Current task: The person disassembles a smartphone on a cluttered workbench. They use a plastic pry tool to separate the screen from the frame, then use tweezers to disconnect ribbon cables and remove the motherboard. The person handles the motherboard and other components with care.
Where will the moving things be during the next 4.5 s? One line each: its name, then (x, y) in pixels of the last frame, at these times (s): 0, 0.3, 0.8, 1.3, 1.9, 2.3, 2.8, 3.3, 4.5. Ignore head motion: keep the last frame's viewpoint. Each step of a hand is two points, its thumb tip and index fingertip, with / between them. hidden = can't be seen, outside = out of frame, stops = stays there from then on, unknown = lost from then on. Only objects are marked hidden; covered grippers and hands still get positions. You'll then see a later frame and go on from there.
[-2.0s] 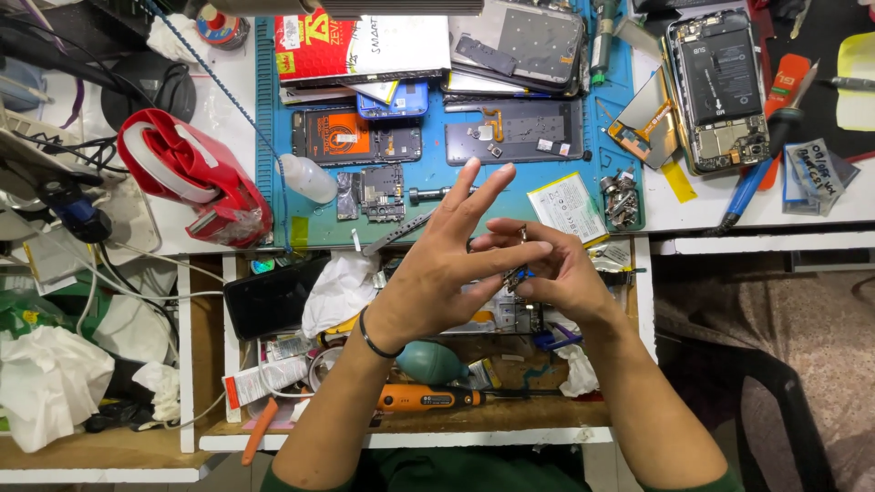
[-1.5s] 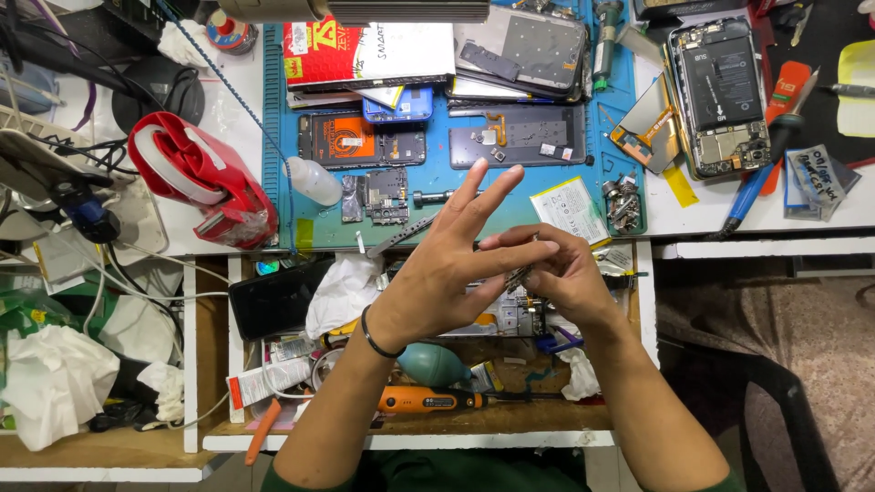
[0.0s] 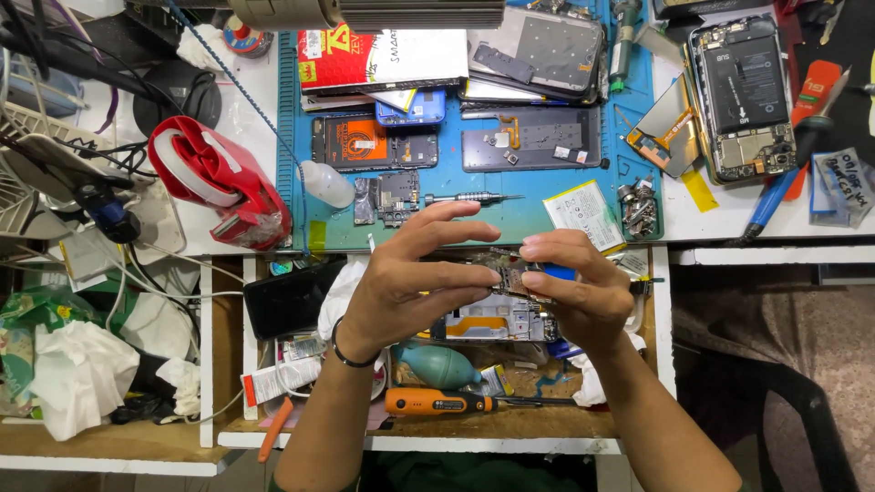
left hand: (484, 289)/(495, 281) (491, 294)/(499, 283) (497, 292)/(500, 283) (495, 263)/(496, 260) (489, 252)/(494, 256) (487, 255)/(492, 259) (495, 256)/(502, 247) (511, 261)/(511, 250) (499, 266)/(509, 254)
right hand: (531, 288)/(526, 280) (540, 296)/(525, 279) (535, 297)/(520, 282) (541, 273)/(523, 272) (535, 265)/(519, 274) (533, 264)/(519, 275) (536, 263)/(528, 280) (527, 269)/(524, 289) (535, 259)/(535, 287)

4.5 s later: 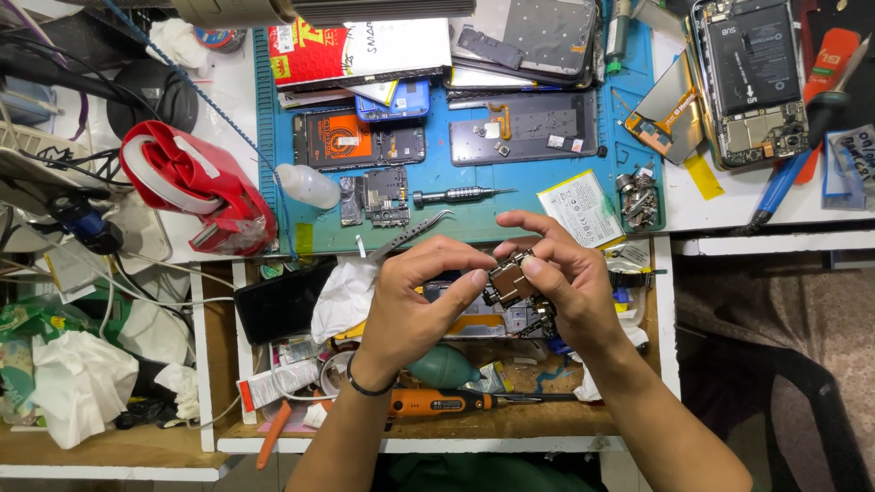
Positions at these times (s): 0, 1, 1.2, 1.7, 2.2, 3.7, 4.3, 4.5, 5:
smartphone motherboard with copper shield: (510, 282) (510, 277) (509, 277) (507, 279) (504, 282) (497, 267) (483, 278) (483, 284) (497, 276)
left hand: (485, 272)/(496, 259) (482, 266)/(486, 267) (477, 268)/(484, 271) (474, 271)/(484, 275) (470, 270)/(479, 279) (474, 276)/(477, 267) (462, 295)/(473, 295) (461, 293)/(472, 292) (479, 294)/(486, 290)
right hand: (525, 261)/(526, 290) (528, 258)/(525, 285) (528, 257)/(524, 282) (525, 262)/(522, 286) (521, 265)/(514, 284) (517, 255)/(499, 261) (490, 284)/(472, 302) (504, 296)/(499, 283) (505, 274)/(498, 294)

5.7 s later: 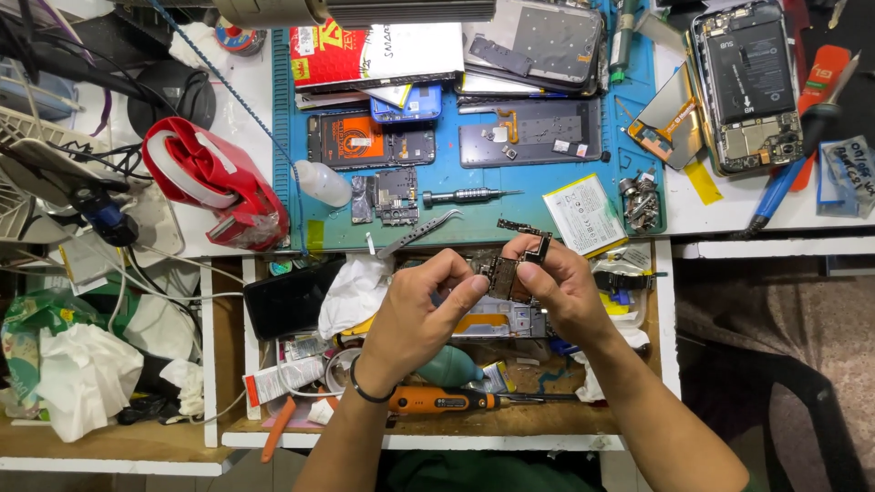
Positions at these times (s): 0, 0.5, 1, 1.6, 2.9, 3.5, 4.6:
smartphone motherboard with copper shield: (506, 275) (502, 276) (500, 275) (500, 274) (486, 276) (496, 274) (517, 267)
left hand: (482, 279)/(471, 297) (478, 275)/(468, 305) (479, 275)/(463, 311) (482, 273)/(466, 307) (462, 279)/(468, 270) (501, 283)/(496, 263) (514, 275)/(508, 279)
right hand: (519, 271)/(509, 292) (509, 275)/(508, 304) (506, 274)/(514, 308) (506, 271)/(517, 307) (512, 262)/(493, 269) (509, 271)/(505, 265) (519, 265)/(500, 240)

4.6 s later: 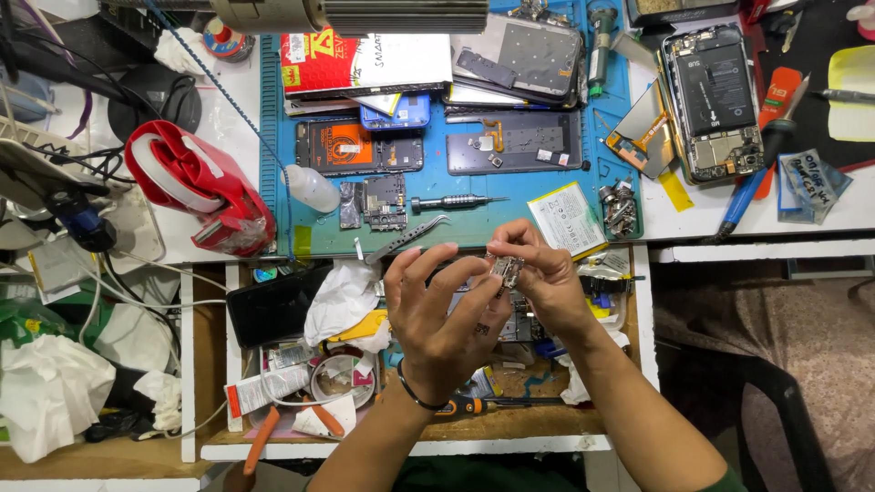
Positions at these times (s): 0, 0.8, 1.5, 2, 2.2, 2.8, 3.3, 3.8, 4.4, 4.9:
smartphone motherboard with copper shield: (507, 271) (532, 278) (517, 275) (501, 258) (489, 259) (500, 262) (499, 260) (507, 255) (508, 237) (498, 226)
left hand: (505, 278)/(500, 281) (558, 312)/(531, 268) (544, 311)/(515, 262) (477, 254)/(482, 254) (478, 238)/(495, 248) (502, 227)/(509, 257) (500, 227)/(507, 257) (495, 224)/(506, 247) (513, 268)/(489, 209) (504, 244)/(476, 178)
right hand: (508, 269)/(489, 245) (533, 242)/(508, 260) (520, 240)/(504, 260) (522, 258)/(515, 260) (486, 307)/(496, 255) (488, 290)/(510, 255) (487, 288)/(510, 253) (507, 274)/(513, 248) (525, 244)/(507, 264) (529, 264)/(529, 229)

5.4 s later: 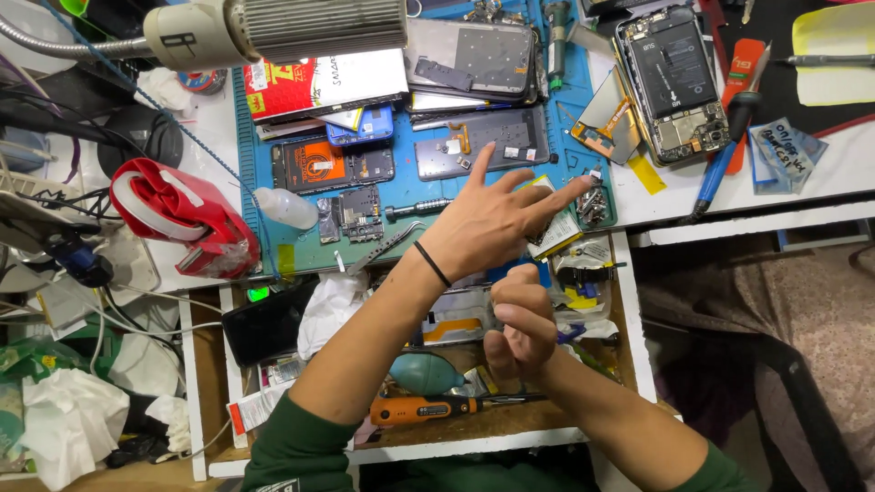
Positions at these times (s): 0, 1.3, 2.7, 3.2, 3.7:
opened smartphone frame with orange ribbon cable: (462, 316) (462, 316) (422, 269) stops
left hand: (516, 226)/(584, 176) (437, 348)/(462, 280) (435, 332)/(390, 237) (429, 322)/(394, 235) (423, 314)/(395, 233)
right hand: (490, 341)/(499, 313) (580, 228)/(550, 201) (572, 230)/(540, 216) (570, 230)/(539, 216) (558, 231)/(527, 221)

